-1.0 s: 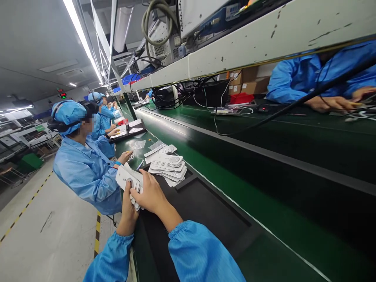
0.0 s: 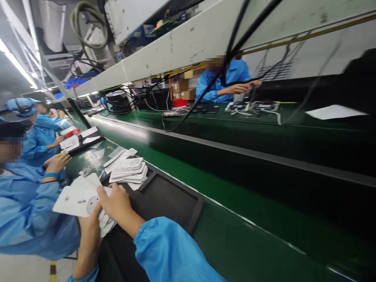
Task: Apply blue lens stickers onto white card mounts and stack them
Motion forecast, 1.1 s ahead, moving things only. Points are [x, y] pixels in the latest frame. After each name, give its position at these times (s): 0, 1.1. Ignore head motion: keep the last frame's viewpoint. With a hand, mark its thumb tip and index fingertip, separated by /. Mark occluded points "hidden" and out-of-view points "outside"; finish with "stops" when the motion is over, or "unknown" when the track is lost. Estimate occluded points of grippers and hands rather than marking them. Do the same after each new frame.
stack of white card mounts: [85, 201] [97, 198]
left hand: [106, 197]/[94, 191] [116, 205]/[107, 197]
right hand: [101, 188]/[111, 186] [122, 191]/[115, 189]

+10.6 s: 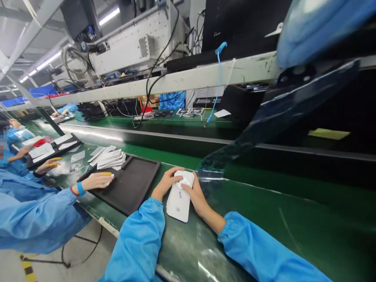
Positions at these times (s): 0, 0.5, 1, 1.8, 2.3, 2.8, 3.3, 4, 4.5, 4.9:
clear film strip of blue stickers: [258, 132] [258, 132] [258, 132] [258, 132] [258, 132] [258, 132] [258, 132] [258, 132] [248, 150] [253, 160]
left hand: [183, 174]/[184, 171] [158, 234]/[183, 226] [169, 260]/[151, 210] [188, 229]/[183, 205] [188, 222]/[183, 200] [181, 220]/[182, 199] [182, 217]/[182, 198] [200, 233]/[195, 208] outside/[221, 253] [204, 235]/[207, 210]

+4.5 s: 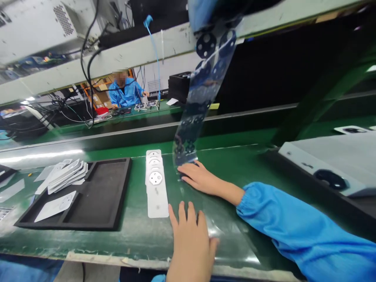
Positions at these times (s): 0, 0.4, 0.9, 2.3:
clear film strip of blue stickers: [194, 118] [200, 123] [203, 132] [204, 121]
left hand: [216, 235]/[202, 215] [185, 208]/[181, 184] [194, 216]/[193, 192] [164, 207]/[148, 192]
right hand: [183, 177]/[176, 171] [187, 187]/[184, 188] [199, 215]/[208, 217] [169, 173]/[169, 165]

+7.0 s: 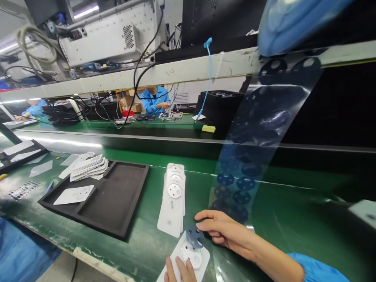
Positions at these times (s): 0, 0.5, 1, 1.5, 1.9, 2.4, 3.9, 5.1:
single white card mount: hidden hidden hidden [183, 267] [183, 269] [183, 269] [182, 269] [145, 210]
round blue lens sticker: [196, 237] [197, 238] [198, 241] [196, 238] [195, 240] [195, 240] [194, 250] [147, 205]
right hand: [199, 227]/[198, 220] [199, 226]/[199, 223] [201, 230]/[202, 228] [197, 235]/[201, 234] [198, 237]/[198, 235] [197, 238]/[197, 235] [198, 226]/[199, 232] [209, 213]/[205, 217]

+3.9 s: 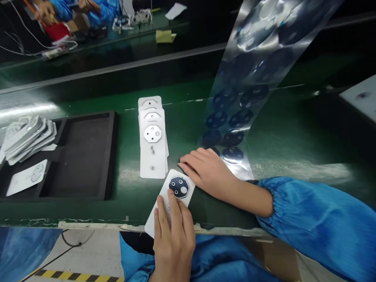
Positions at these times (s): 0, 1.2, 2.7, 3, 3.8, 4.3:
single white card mount: [170, 204] [112, 177] [124, 150] stops
round blue lens sticker: [179, 187] [113, 170] [124, 135] stops
round blue lens sticker: hidden hidden hidden hidden [194, 185] [192, 162]
clear film strip of blue stickers: [242, 94] [242, 94] [231, 58] [246, 56] [266, 23] [259, 32]
left hand: [179, 218]/[179, 200] [119, 202]/[121, 177] [205, 183]/[202, 175] [208, 183]/[199, 169] [193, 188]/[187, 182] [157, 174]/[144, 163]
right hand: [181, 164]/[182, 168] [192, 149]/[188, 153] [203, 153]/[201, 154] [248, 119]/[234, 152] [213, 180]/[214, 181] [203, 165]/[198, 156]

